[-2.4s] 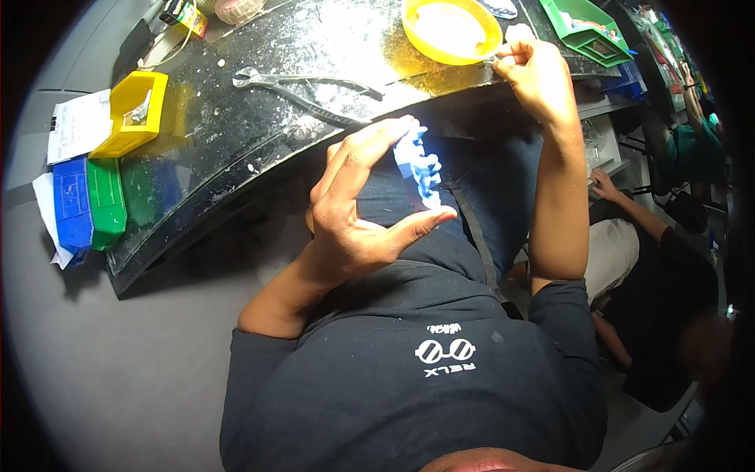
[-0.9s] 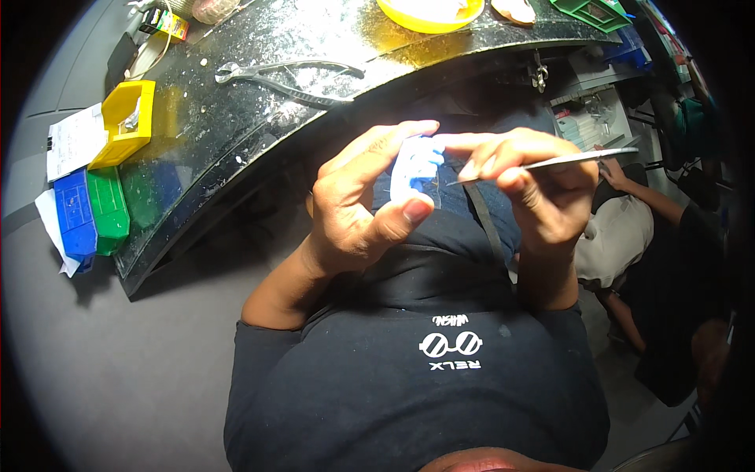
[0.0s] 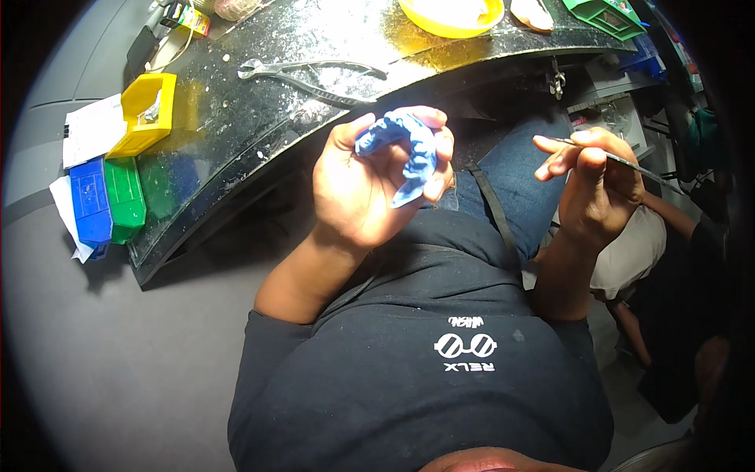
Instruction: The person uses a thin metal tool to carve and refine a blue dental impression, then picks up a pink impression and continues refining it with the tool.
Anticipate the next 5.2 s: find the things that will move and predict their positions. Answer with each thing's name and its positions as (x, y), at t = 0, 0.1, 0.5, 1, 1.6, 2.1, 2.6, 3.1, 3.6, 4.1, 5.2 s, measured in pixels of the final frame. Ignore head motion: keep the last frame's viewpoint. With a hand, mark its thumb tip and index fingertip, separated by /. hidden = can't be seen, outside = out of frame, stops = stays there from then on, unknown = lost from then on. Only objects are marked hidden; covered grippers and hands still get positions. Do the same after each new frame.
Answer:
blue dental model: (407, 147) (411, 148) (444, 146) (450, 151) (433, 134) (435, 136) (453, 151) (460, 172) stops
thin metal scalpel: (619, 162) (614, 159) (578, 160) (583, 164) (587, 159) (587, 158) (584, 163) (562, 185) (551, 178) (552, 182) (547, 187)
left hand: (354, 115)/(442, 117) (364, 114)/(441, 117) (371, 125)/(445, 110) (386, 163)/(446, 115) (353, 104)/(452, 111) (344, 108)/(455, 116) (340, 124)/(451, 120) (366, 119)/(454, 156) (369, 117)/(457, 159) (369, 115)/(456, 157) (367, 119)/(449, 162)
right hand: (592, 157)/(581, 131) (589, 156)/(579, 129) (550, 143)/(549, 116) (561, 151)/(548, 126) (571, 148)/(553, 128) (574, 145)/(554, 128) (566, 152)/(548, 132) (533, 169)/(520, 150) (509, 158)/(494, 147) (507, 160)/(491, 151) (503, 163)/(492, 158)

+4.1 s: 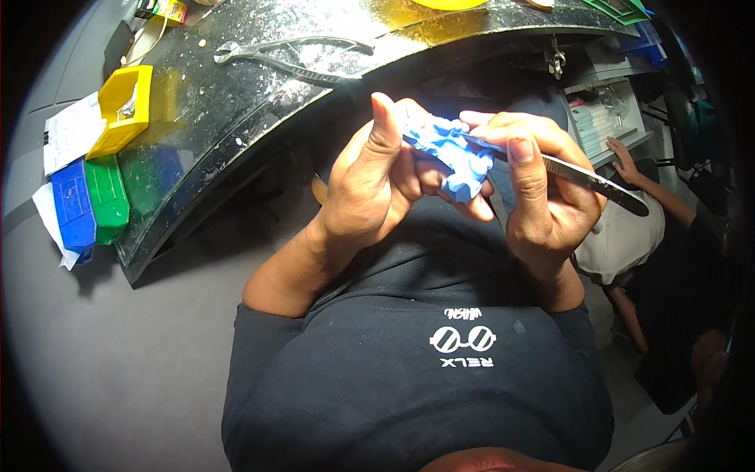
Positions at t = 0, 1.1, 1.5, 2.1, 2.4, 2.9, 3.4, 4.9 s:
blue dental model: (454, 156) (452, 159) (450, 160) (452, 159) (449, 160) (447, 173) (428, 122) (428, 132)
thin metal scalpel: (557, 166) (551, 171) (551, 173) (552, 173) (593, 133) (602, 139) (572, 105) (526, 17)
peach dental cast: (540, 2) (540, 2) (540, 2) (540, 2) (540, 2) (540, 2) (540, 2) outside
left hand: (352, 93)/(450, 137) (350, 96)/(443, 143) (350, 102)/(436, 144) (352, 102)/(438, 147) (336, 101)/(443, 132) (338, 94)/(456, 136) (388, 143)/(406, 78) (424, 208)/(417, 91)
right hand: (509, 141)/(491, 131) (504, 144)/(491, 138) (504, 146)/(491, 137) (505, 145)/(490, 141) (604, 138)/(563, 105) (597, 139)/(562, 121) (559, 94)/(530, 98) outside

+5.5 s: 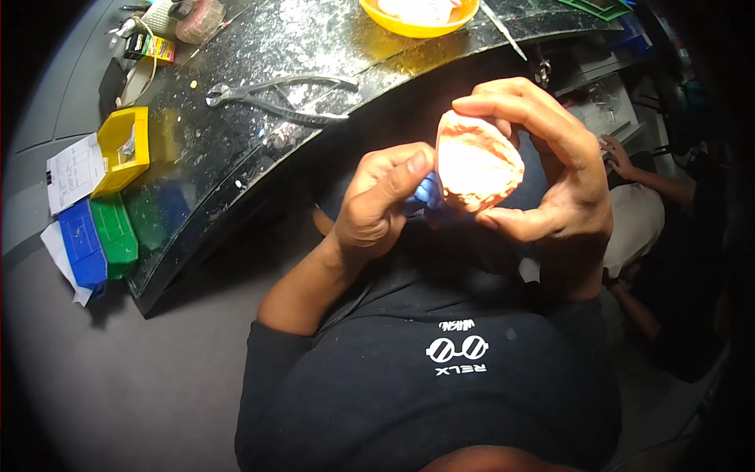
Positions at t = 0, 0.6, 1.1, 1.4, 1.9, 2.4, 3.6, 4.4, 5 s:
blue dental model: (426, 192) (419, 206) (390, 182) (373, 191) (366, 212) hidden (344, 212) (325, 219) (327, 209)
thin metal scalpel: (503, 29) (503, 29) (503, 29) (508, 35) (509, 35) (593, 86) hidden hidden hidden
peach dental cast: (478, 162) (472, 176) (450, 159) (440, 161) (417, 148) (403, 174) (370, 138) (342, 140) (324, 132)
pink dental cast: (418, 8) (418, 8) (418, 8) (418, 8) (418, 8) hidden outside outside outside
left hand: (408, 147)/(450, 180) (415, 169)/(464, 162) (437, 188)/(439, 113) (427, 208)/(401, 99) (437, 211)/(360, 124) (423, 223)/(340, 186) (402, 186)/(316, 141) (402, 200)/(300, 144) (393, 184)/(305, 139)
right hand: (492, 213)/(472, 106) (483, 227)/(453, 130) (535, 54)/(539, 32) (526, 43)/(527, 41) (526, 54)/(520, 50) (563, 103)/(555, 85) outside outside (473, 13)/outside

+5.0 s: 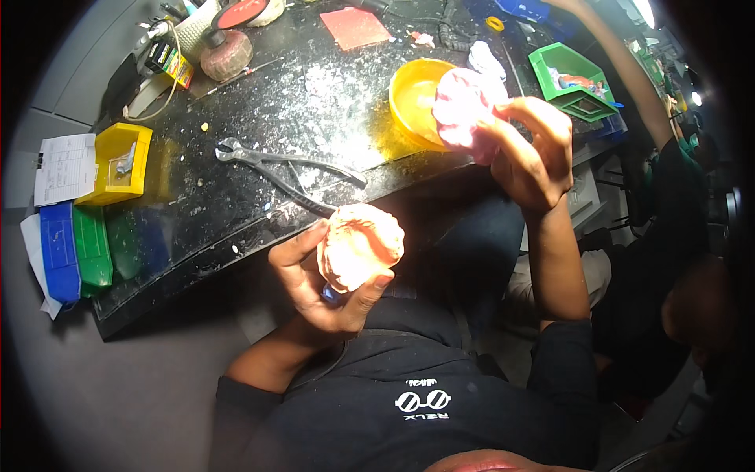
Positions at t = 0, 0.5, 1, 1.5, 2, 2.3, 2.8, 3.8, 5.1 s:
blue dental model: (330, 294) (325, 286) (324, 281) (320, 271) (352, 271) (363, 293) (401, 291) (382, 279) (359, 281)
peach dental cast: (360, 245) (353, 239) (351, 232) (341, 220) (341, 218) (359, 238) (393, 241) (414, 247) (406, 255)
pink dental cast: (467, 111) (496, 108) (498, 105) (540, 77) (566, 128) (529, 177) (493, 201) (442, 232) (382, 209)
left hand: (387, 277)/(321, 228) (377, 269)/(313, 217) (377, 262)/(313, 208) (365, 251)/(308, 187) (355, 249)/(317, 179) (293, 266)/(337, 180) (372, 301)/(359, 191) (431, 285)/(415, 213) (357, 307)/(352, 181)
right hand: (484, 129)/(482, 116) (479, 140)/(506, 127) (489, 143)/(519, 120) (552, 99)/(563, 69) (566, 155)/(557, 100) (556, 203)/(519, 130) (523, 207)/(480, 156) (449, 246)/(464, 185) (395, 277)/(411, 246)

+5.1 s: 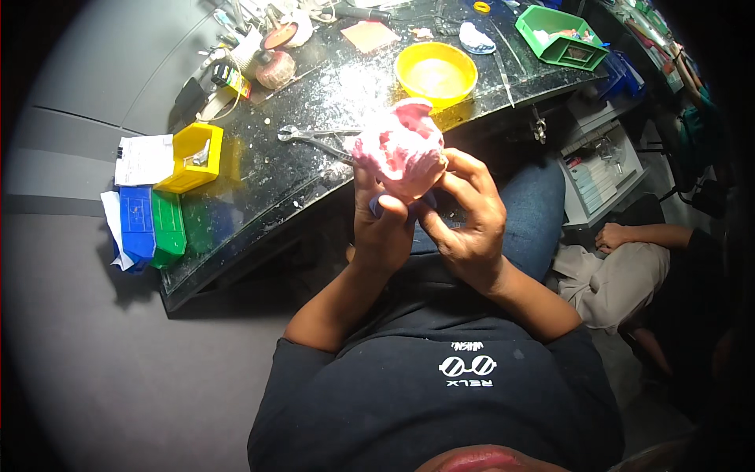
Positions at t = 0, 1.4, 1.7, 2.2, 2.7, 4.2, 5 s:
blue dental model: (389, 205) (485, 198) (482, 197) (483, 191) (491, 186) (443, 207) (442, 207)
peach dental cast: (422, 177) (373, 196) (359, 197) (344, 209) hidden hidden hidden
pink dental cast: (398, 144) (346, 186) (335, 184) (316, 201) (385, 167) (427, 181) (426, 184)
left hand: (380, 206)/(378, 135) (311, 195)/(365, 164) (304, 184)/(359, 160) (326, 204)/(365, 173) (373, 177)/(399, 147) (389, 201)/(421, 146) (388, 212)/(423, 151)
right hand: (423, 207)/(428, 173) (496, 187)/(479, 167) (498, 188)/(475, 166) (519, 188)/(472, 160) (517, 180)/(489, 148) (448, 235)/(462, 192) (452, 242)/(450, 205)

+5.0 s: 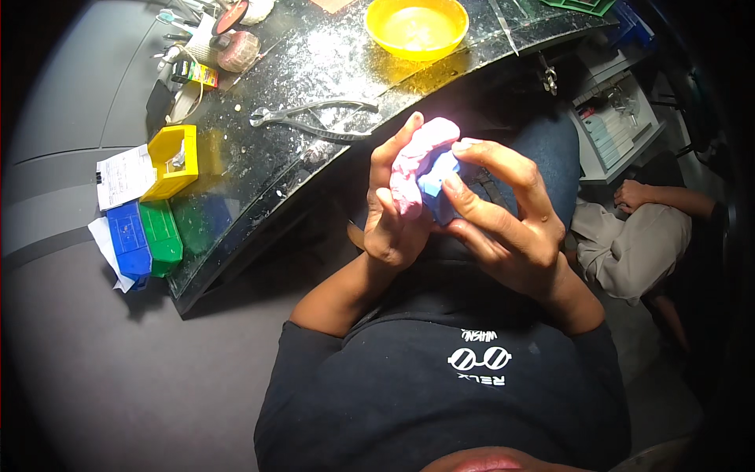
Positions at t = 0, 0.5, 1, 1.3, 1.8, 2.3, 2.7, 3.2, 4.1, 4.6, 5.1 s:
blue dental model: (439, 185) (439, 181) (436, 178) (451, 169) (521, 153) (568, 153) (578, 161) (488, 164) (482, 160) (485, 162) (491, 158)
peach dental cast: hidden hidden hidden hidden (420, 142) (421, 101) (420, 71) (419, 35) stops
pink dental cast: (416, 160) (418, 158) (416, 155) (431, 151) (491, 125) (525, 126) (535, 132) (480, 133) (475, 131) stops
left hand: (370, 203)/(410, 118) (385, 201)/(412, 120) (378, 188)/(409, 118) (392, 159)/(423, 112) (414, 96)/(428, 105) (416, 1)/outside (427, 4)/outside (448, 128)/(494, 114) (436, 136)/(478, 100) (460, 159)/(482, 103) (467, 172)/(468, 93)
right hand: (456, 224)/(447, 186) (456, 214)/(447, 181) (445, 209)/(445, 172) (434, 213)/(464, 147) (539, 167)/(513, 120) (583, 137)/(518, 107) (603, 157)/(542, 113) (485, 197)/(512, 138) (478, 194)/(499, 144) (482, 196)/(492, 155) (481, 188)/(486, 151)

